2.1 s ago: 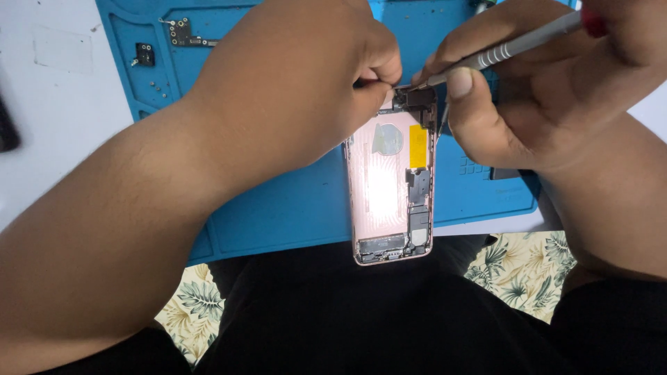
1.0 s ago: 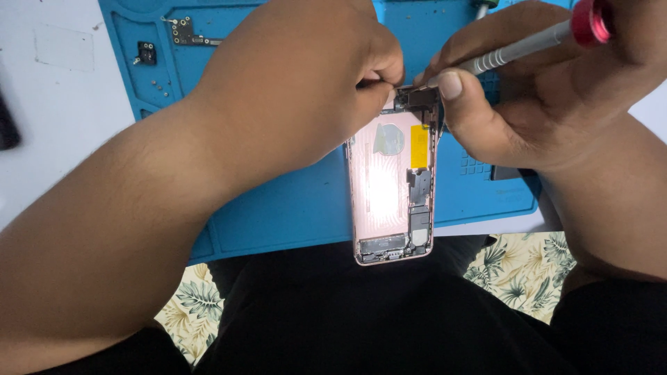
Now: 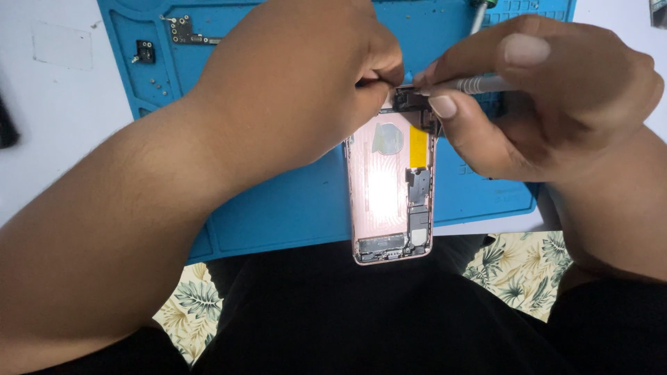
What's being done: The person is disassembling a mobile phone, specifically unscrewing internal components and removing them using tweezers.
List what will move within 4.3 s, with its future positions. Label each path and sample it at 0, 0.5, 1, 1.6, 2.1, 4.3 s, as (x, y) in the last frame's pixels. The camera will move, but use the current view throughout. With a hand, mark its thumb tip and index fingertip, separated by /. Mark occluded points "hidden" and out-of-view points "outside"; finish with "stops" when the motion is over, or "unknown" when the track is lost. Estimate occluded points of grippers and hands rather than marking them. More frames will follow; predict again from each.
silver precision screwdriver with red cap: (483, 84) (464, 92) (498, 57) (507, 38) (502, 17) hidden
left hand: (383, 74)/(351, 109) (390, 80)/(365, 106) (381, 70)/(344, 111) (378, 69)/(338, 112) (377, 68)/(334, 107) (344, 101)/(345, 106)
right hand: (448, 96)/(525, 35) (448, 123)/(492, 78) (451, 74)/(533, 4) (454, 53)/outside (461, 35)/outside unknown

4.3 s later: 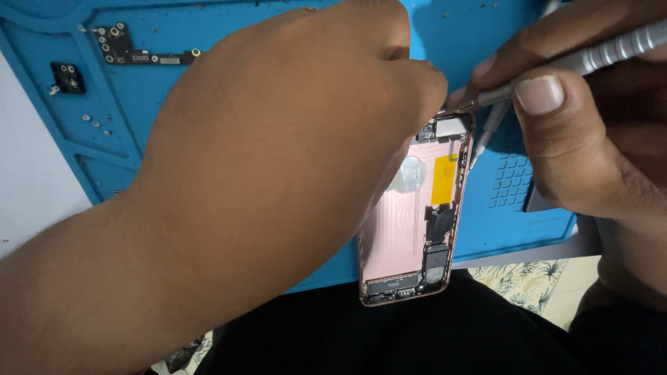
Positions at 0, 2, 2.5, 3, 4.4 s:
silver precision screwdriver with red cap: hidden hidden (620, 89) (626, 77) (633, 72)
left hand: (360, 138)/(361, 147) (385, 155)/(362, 151) (395, 156)/(364, 151) (408, 158)/(372, 151) (407, 102)/(346, 162)

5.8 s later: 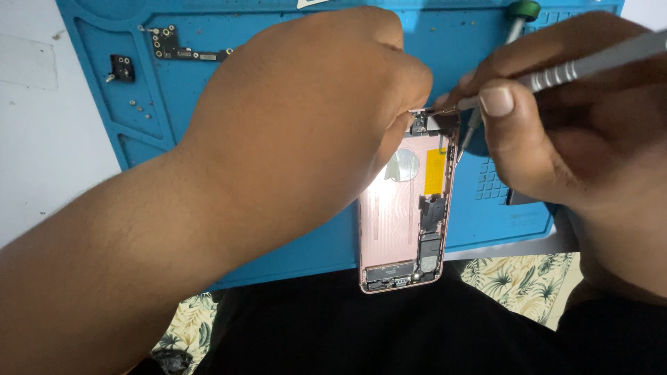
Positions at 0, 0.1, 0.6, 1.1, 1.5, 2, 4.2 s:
silver precision screwdriver with red cap: (566, 72) (559, 92) (539, 144) (535, 138) (532, 130) (523, 155) hidden
left hand: (387, 97)/(342, 141) (383, 98)/(343, 143) (391, 103)/(347, 140) (390, 104)/(348, 140) (394, 101)/(348, 140) (397, 106)/(373, 125) (353, 28)/(333, 84)
right hand: (485, 97)/(464, 77) (480, 107)/(454, 96) (462, 149)/(456, 87) (472, 141)/(453, 87) (481, 152)/(456, 87) (538, 184)/(441, 110) unknown

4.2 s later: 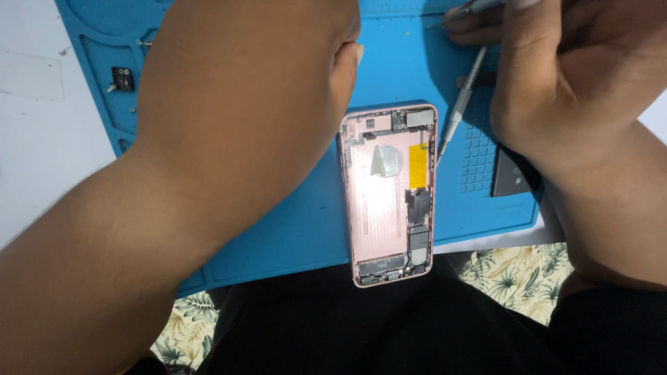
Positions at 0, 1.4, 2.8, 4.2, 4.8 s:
silver precision screwdriver with red cap: hidden (512, 42) (520, 62) (501, 115) (506, 109)
left hand: (330, 36)/(315, 88) (370, 90)/(326, 132) (361, 89)/(321, 135) (365, 94)/(330, 133) (364, 91)/(327, 136)

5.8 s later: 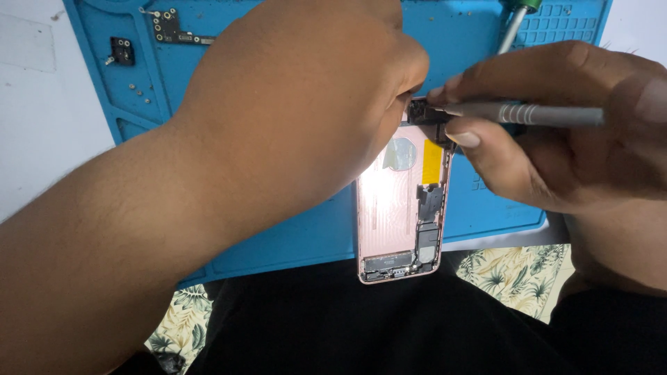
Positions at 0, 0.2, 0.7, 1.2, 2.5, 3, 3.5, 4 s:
silver precision screwdriver with red cap: (529, 115) (526, 119) (519, 123) (533, 108) (555, 75) (562, 73) (556, 79) (535, 113)
left hand: (388, 82)/(346, 122) (386, 82)/(346, 121) (382, 82)/(344, 124) (382, 76)/(341, 126) (394, 122)/(367, 127) (385, 118)/(362, 126) (396, 124)/(369, 125) (361, 109)/(362, 124)
right hand: (461, 124)/(452, 81) (474, 132)/(451, 84) (483, 129)/(449, 93) (470, 112)/(454, 85) (478, 95)/(462, 67) (482, 93)/(466, 76) (478, 94)/(462, 69) (464, 123)/(458, 71)

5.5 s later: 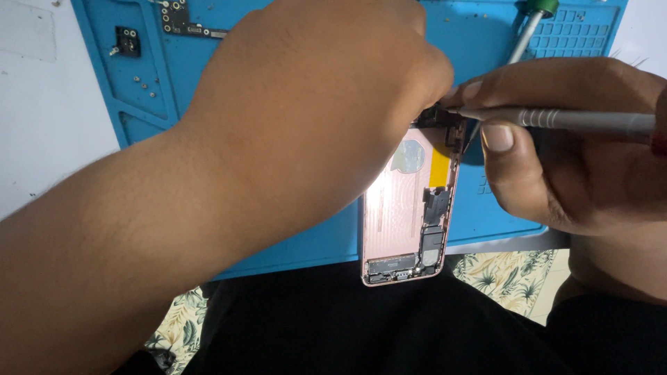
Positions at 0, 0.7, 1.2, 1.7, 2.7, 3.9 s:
silver precision screwdriver with red cap: (554, 119) (544, 125) (551, 122) (538, 138) (534, 134) (566, 98)
left hand: (350, 100)/(361, 127) (379, 109)/(380, 122) (364, 97)/(372, 120) (364, 99)/(380, 124) (364, 98)/(380, 129) (369, 102)/(369, 123)
right hand: (495, 124)/(482, 78) (492, 133)/(482, 79) (490, 125)/(477, 84) (485, 138)/(464, 88) (482, 144)/(605, 119) (491, 115)/(479, 76)

